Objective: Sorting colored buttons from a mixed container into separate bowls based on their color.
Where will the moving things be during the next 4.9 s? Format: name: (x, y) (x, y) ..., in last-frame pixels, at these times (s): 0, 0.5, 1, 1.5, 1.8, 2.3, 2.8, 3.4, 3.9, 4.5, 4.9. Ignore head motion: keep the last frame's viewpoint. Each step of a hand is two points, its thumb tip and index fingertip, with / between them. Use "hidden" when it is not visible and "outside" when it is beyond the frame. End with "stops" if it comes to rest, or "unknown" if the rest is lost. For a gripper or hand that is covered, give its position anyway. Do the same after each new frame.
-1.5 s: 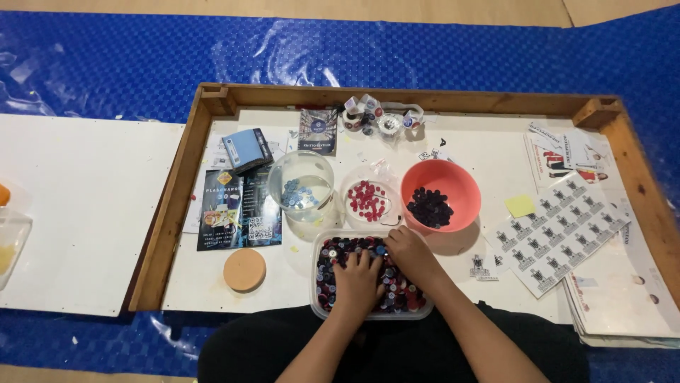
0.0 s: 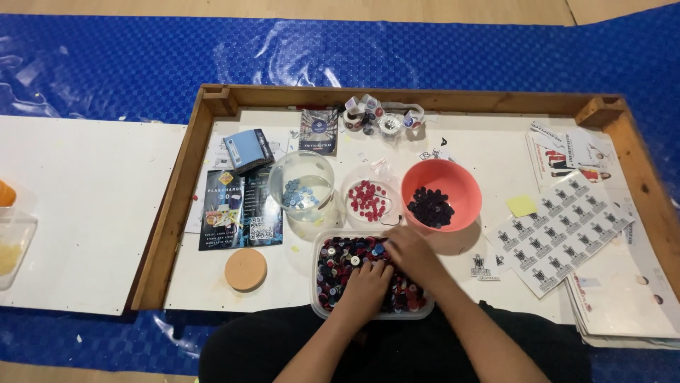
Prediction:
small dark button: hidden hidden hidden (385, 253) (429, 213) hidden hidden hidden hidden hidden hidden
small dark button: hidden hidden hidden hidden hidden (376, 256) (382, 249) (392, 247) (435, 211) hidden hidden
left hand: (383, 284)/(389, 271) (361, 282)/(366, 278) (364, 271)/(369, 260) (381, 261)/(373, 262) (380, 272)/(373, 266) (379, 257)/(374, 258) (382, 252)/(380, 253) (378, 260)/(375, 261) (371, 263)/(373, 249) (357, 267)/(359, 264) (364, 266)/(360, 261)
right hand: (385, 245)/(382, 236) (385, 262)/(394, 266) (382, 251)/(384, 249) (385, 255)/(383, 253) (430, 216)/(428, 214) (379, 260)/(377, 250) (387, 248)/(384, 248) (391, 251)/(389, 238) (436, 217)/(434, 212) (383, 268)/(379, 259) (390, 264)/(390, 259)

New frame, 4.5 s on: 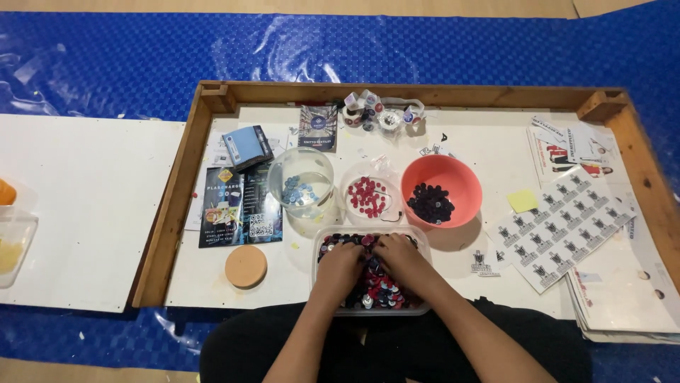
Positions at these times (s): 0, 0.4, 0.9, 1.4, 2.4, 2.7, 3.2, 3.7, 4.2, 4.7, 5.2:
small dark button: hidden hidden hidden hidden (371, 256) (377, 250) (430, 213) hidden hidden hidden hidden
left hand: (357, 263)/(359, 259) (364, 261)/(360, 257) (355, 270)/(359, 263) (370, 254)/(366, 253) (372, 260)/(370, 259) (374, 249)/(375, 245) (388, 265)/(384, 246) (376, 276)/(381, 260) (352, 263)/(351, 252) (370, 273)/(360, 256) (366, 268)/(359, 254)
right hand: (383, 263)/(379, 254) (390, 259)/(390, 254) (373, 257)/(369, 252) (404, 241)/(399, 232) (414, 226)/(413, 218) (380, 254)/(381, 245) (431, 216)/(429, 212) (400, 253)/(397, 238) (383, 268)/(376, 259) (387, 261)/(381, 250) (376, 259)/(373, 253)

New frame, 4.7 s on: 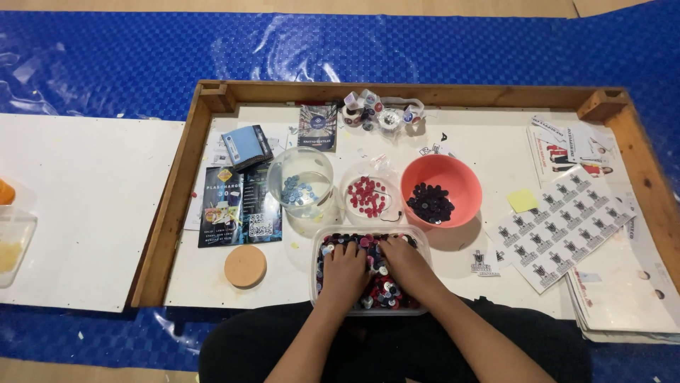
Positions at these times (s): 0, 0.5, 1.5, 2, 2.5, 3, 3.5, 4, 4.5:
small dark button: hidden hidden (389, 240) (393, 237) (443, 208) hidden hidden hidden hidden
left hand: (371, 274)/(361, 257) (366, 269)/(359, 254) (379, 255)/(375, 257) (379, 252)/(377, 253) (379, 266)/(376, 244) (373, 260)/(374, 255) (374, 265)/(371, 261) (387, 263)/(379, 260) (386, 263)/(374, 252)
right hand: (388, 261)/(382, 250) (377, 259)/(373, 253) (389, 242)/(389, 237) (393, 246)/(390, 232) (444, 211)/(444, 208) (392, 253)/(388, 248) (397, 253)/(393, 248) (393, 250)/(389, 246) (390, 249)/(388, 244)

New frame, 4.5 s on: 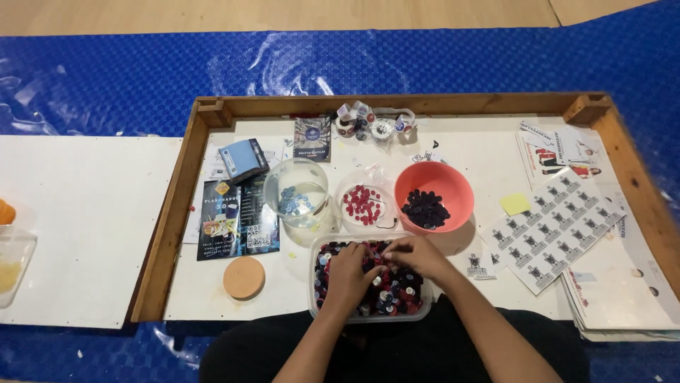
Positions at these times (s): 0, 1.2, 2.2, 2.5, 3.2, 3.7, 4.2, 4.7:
small dark button: hidden hidden hidden (380, 262) (403, 234) hidden hidden hidden
left hand: (382, 270)/(370, 260) (360, 273)/(360, 266) (368, 275)/(356, 250) (380, 272)/(373, 263) (379, 265)/(377, 271) (365, 267)/(362, 257) (364, 257)/(367, 252) (366, 262)/(370, 254)
right hand: (385, 256)/(383, 251) (380, 281)/(369, 265) (377, 269)/(375, 264) (385, 261)/(382, 257) (404, 241)/(398, 233) (392, 245)/(390, 239) (382, 264)/(380, 255) (381, 264)/(379, 258)

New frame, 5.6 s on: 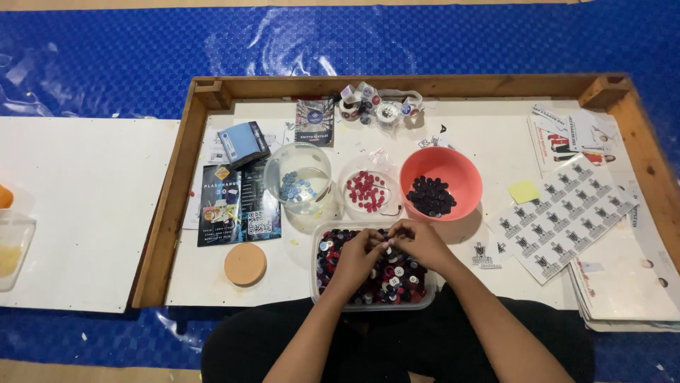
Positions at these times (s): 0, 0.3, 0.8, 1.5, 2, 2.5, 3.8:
small dark button: (387, 240) (395, 237) (385, 236) (448, 201) hidden hidden hidden
left hand: (388, 244)/(384, 239) (386, 252)/(384, 247) (380, 243)/(380, 227) (371, 256)/(379, 246) (372, 247)/(372, 245) (379, 245)/(377, 240) (381, 243)/(382, 227)
right hand: (390, 243)/(387, 234) (399, 240)/(395, 234) (389, 241)/(386, 227) (458, 206)/(446, 200) (395, 252)/(393, 241) (392, 242)/(390, 238) (387, 241)/(384, 232)

